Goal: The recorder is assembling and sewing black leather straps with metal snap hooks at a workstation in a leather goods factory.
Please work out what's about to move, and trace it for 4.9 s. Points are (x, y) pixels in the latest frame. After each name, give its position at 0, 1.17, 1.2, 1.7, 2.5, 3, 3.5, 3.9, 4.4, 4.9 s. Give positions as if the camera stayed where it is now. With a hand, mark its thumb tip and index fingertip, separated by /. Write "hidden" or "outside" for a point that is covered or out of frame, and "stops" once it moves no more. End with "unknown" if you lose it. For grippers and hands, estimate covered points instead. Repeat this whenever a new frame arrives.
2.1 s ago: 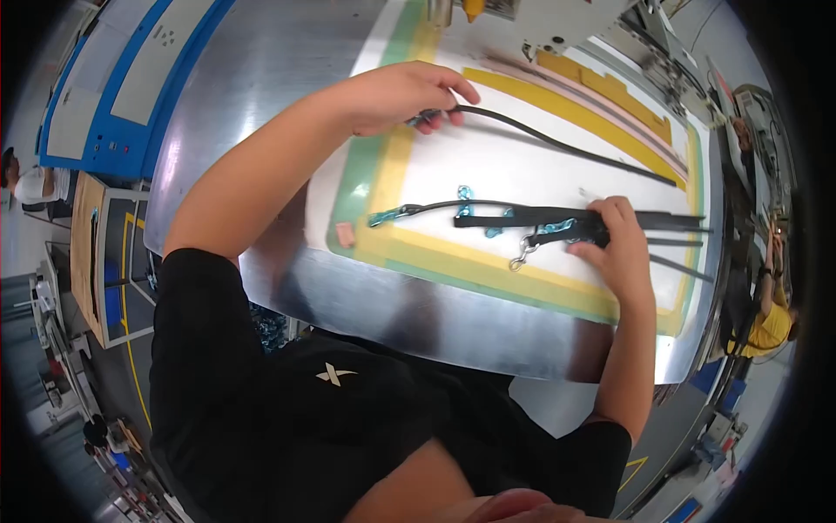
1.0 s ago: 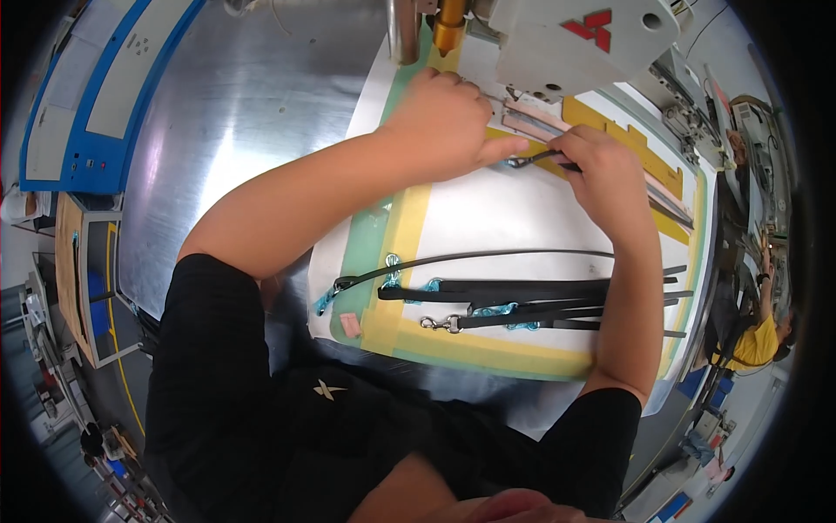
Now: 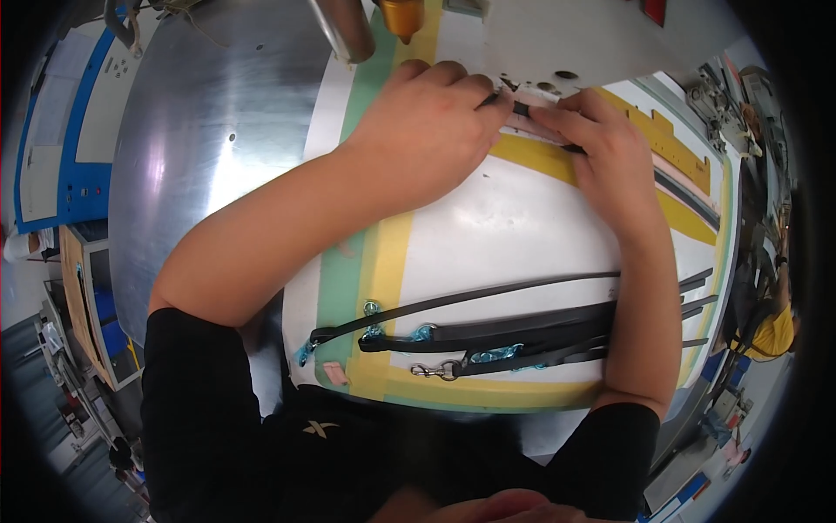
black strap with blue snap hook: (575, 128) hidden hidden (569, 126) (606, 141) (570, 133) (621, 158) (628, 162) stops
small black thread snips: (573, 149) hidden hidden hidden hidden hidden (543, 155) stops
left hand: (478, 134)/(497, 104) (484, 118)/(497, 91) (485, 115)/(498, 87) (454, 122)/(482, 92) (467, 131)/(485, 96) (473, 138)/(487, 107) (477, 160)/(474, 125) (462, 155)/(458, 123) (471, 162)/(480, 101) (481, 166)/(486, 102)
right hand: (577, 136)/(542, 116) (567, 114)/(589, 96) (581, 121)/(607, 108) (669, 180)/(697, 181) (710, 219)/(711, 213) (577, 147)/(577, 133) (537, 138)/(530, 123) stops

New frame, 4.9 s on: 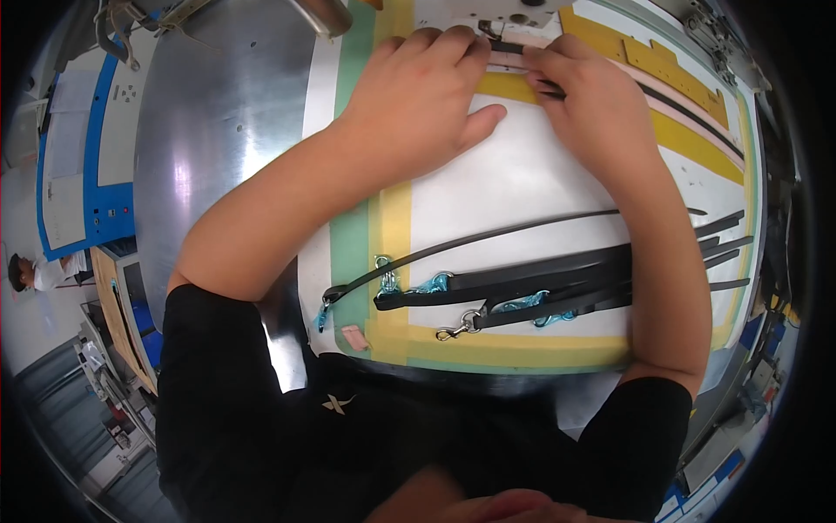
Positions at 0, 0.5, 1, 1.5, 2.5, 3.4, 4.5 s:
black strap with blue snap hook: (643, 89) (647, 93) (649, 94) (643, 91) (572, 51) (593, 56) (609, 59)
white sewing template board with taped edges: (529, 203) (529, 203) (524, 204) (532, 190) (517, 164) (533, 162) (559, 174)
small black thread snips: (551, 90) (562, 93) (561, 93) (551, 78) (605, 83) (638, 96) (655, 102)
left hand: (490, 109)/(483, 46) (492, 111)/(483, 52) (496, 111)/(482, 54) (512, 107)/(493, 61) (533, 90)/(513, 60) (570, 110)/(541, 59) (618, 127)/(586, 67)
right hand: (542, 80)/(534, 69) (544, 78)/(536, 61) (542, 81)/(532, 61) (545, 72)/(537, 59) (595, 76)/(590, 59) (627, 88)/(624, 71) (651, 96)/(641, 78)

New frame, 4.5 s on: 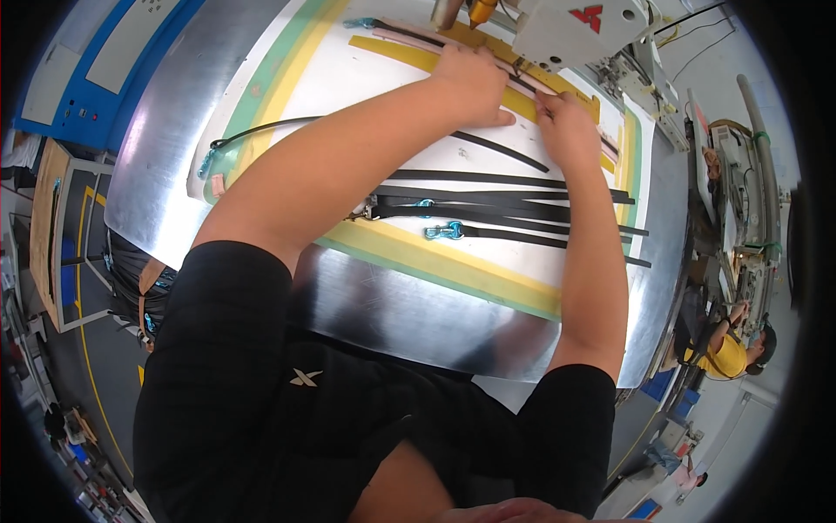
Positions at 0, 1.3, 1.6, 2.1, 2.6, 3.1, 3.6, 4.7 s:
black strap with blue snap hook: (512, 76) (449, 47) (450, 46) (449, 44) (459, 47) (465, 49) (471, 47) (484, 64)
white sewing template board with taped edges: (451, 144) (436, 146) (429, 145) (428, 146) (426, 142) (422, 139) (412, 138) (439, 151)
small black thread snips: (547, 114) (574, 128) (590, 139) (604, 149) (598, 143) (591, 145) (585, 141) (589, 126)
left hand: (506, 119)/(492, 79) (536, 136)/(528, 91) (543, 139)/(535, 96) (557, 147)/(550, 102) (561, 152)/(554, 110) (566, 153)/(562, 108) (501, 108)/(481, 59) (379, 54)/(359, 20)
right hand: (542, 107)/(540, 97) (568, 121)/(562, 110) (583, 130)/(577, 119) (598, 142)/(594, 132) (592, 137)/(588, 127) (585, 137)/(580, 126) (581, 135)/(580, 119) (590, 136)/(592, 121)

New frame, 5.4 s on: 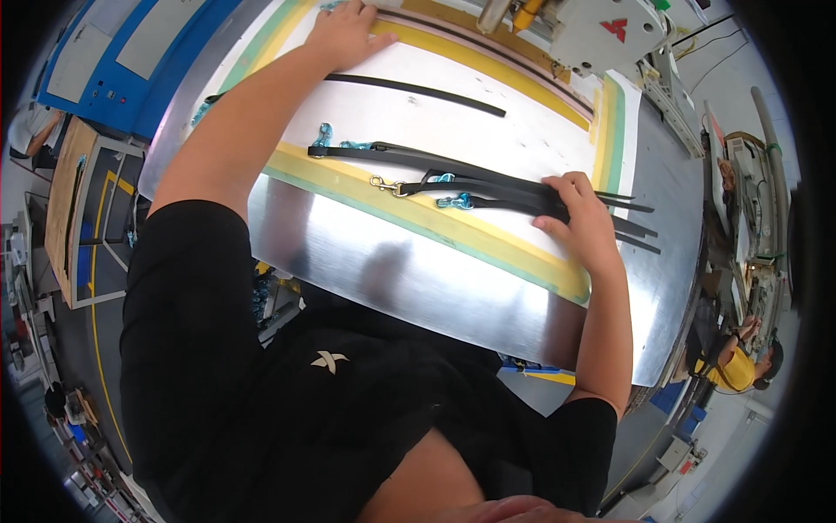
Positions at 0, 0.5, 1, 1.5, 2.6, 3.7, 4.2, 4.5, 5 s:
black strap with blue snap hook: (477, 47) (569, 84) (569, 84) (569, 84) (549, 71) (544, 72) (548, 75) (548, 75) (558, 82)
black strap with blue snap hook: (366, 80) (476, 119) (519, 75) (531, 122) (522, 133) stops
white sewing template board with taped edges: (438, 131) (490, 152) (504, 153) (504, 153) (481, 165) (485, 171) (483, 172) (484, 173) (484, 166)
small black thread snips: hidden hidden (546, 161) (511, 134) (528, 93) hidden (526, 93) (524, 92) (513, 92)
left hand: (388, 36)/(369, 10) (382, 114)/(381, 85) (418, 78)/(411, 75) (480, 98)/(479, 92) (473, 67)/(476, 47) (479, 79)/(478, 56) (483, 78)/(481, 52) (484, 80)/(479, 55) (490, 83)/(475, 58)
right hand: (537, 224)/(548, 183) (526, 227)/(539, 192) (517, 151)/(533, 117) (493, 131)/(499, 118) (511, 87)/(519, 83) unknown

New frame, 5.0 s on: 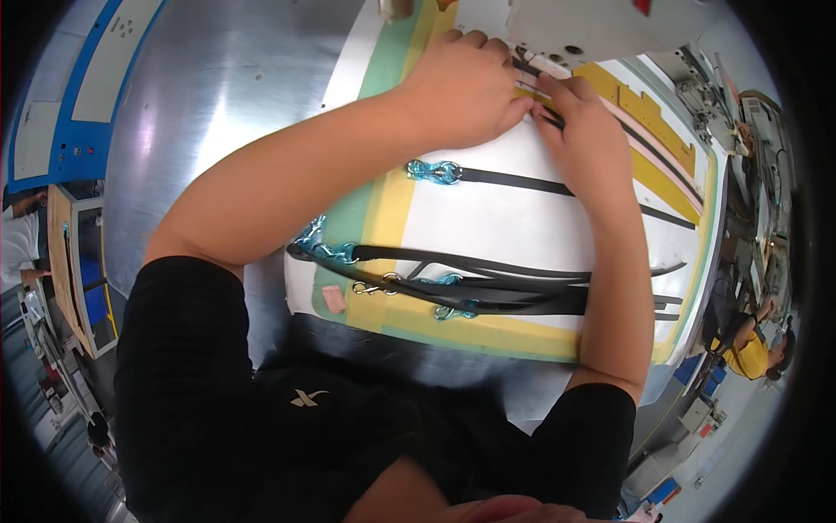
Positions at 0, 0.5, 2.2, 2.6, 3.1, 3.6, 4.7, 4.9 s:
black strap with blue snap hook: (623, 127) (632, 129) (593, 83) (584, 74) (584, 72) (575, 58) (557, 48) (545, 39)
white sewing template board with taped edges: (509, 203) (519, 182) (531, 176) (516, 169) (509, 173) (510, 167) (505, 161) (501, 156)
small black thread snips: (551, 118) (570, 122) (629, 139) (620, 132) (631, 136) (656, 157) (664, 167) (672, 173)
left hand: (519, 105)/(495, 64) (516, 97)/(497, 59) (568, 138)/(549, 77) (579, 150)/(562, 88) (597, 162)/(579, 97) (610, 170)/(596, 111) (626, 177)/(614, 125) (635, 180)/(622, 127)
right hand: (539, 111)/(544, 81) (565, 115)/(570, 92) (633, 143)/(617, 109) (626, 139)/(609, 103) (637, 145)/(621, 109) (659, 163)/(645, 130) (671, 175)/(656, 140) (676, 181)/(664, 147)

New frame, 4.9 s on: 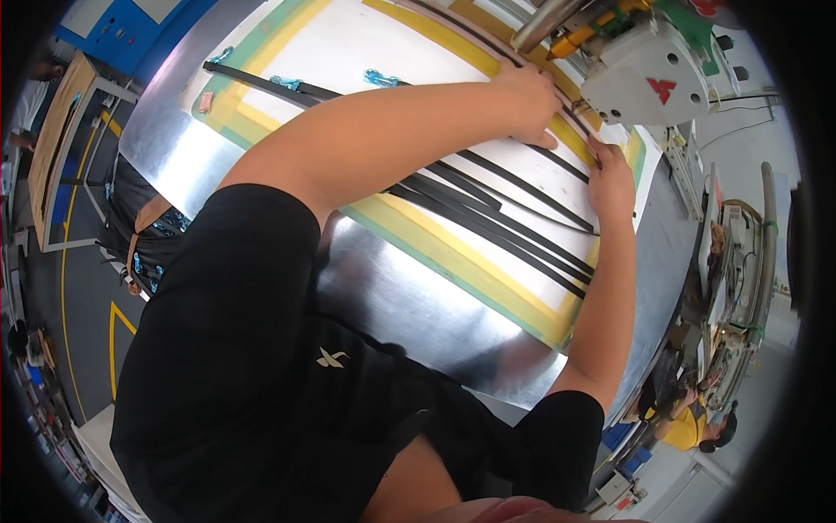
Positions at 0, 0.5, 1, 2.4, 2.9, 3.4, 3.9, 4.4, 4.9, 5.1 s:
black strap with blue snap hook: (503, 50) (493, 47) (482, 44) (477, 53) (476, 38) (385, 112) (362, 136) (439, 99) (685, 397) (668, 486)
white sewing template board with taped edges: (444, 131) (430, 137) (419, 137) (426, 132) stops
small black thread snips: (598, 162) (606, 175) (606, 173) (595, 183) (599, 180) (601, 174) (574, 144) hidden hidden hidden
left hand: (551, 144)/(546, 106) (559, 158)/(553, 119) (562, 170)/(556, 127) outside outside (182, 106)/(179, 157) (169, 134)/(180, 173) (236, 66)/(238, 94) (255, 91)/(264, 75) (230, 62)/(240, 50)
right hand: (602, 168)/(591, 139) (609, 175)/(600, 150) (607, 172)/(600, 149) (598, 185)/(594, 161) (595, 182)/(596, 164) (598, 181)/(604, 165) (575, 151)/(575, 136) (618, 178)/(621, 173) unknown

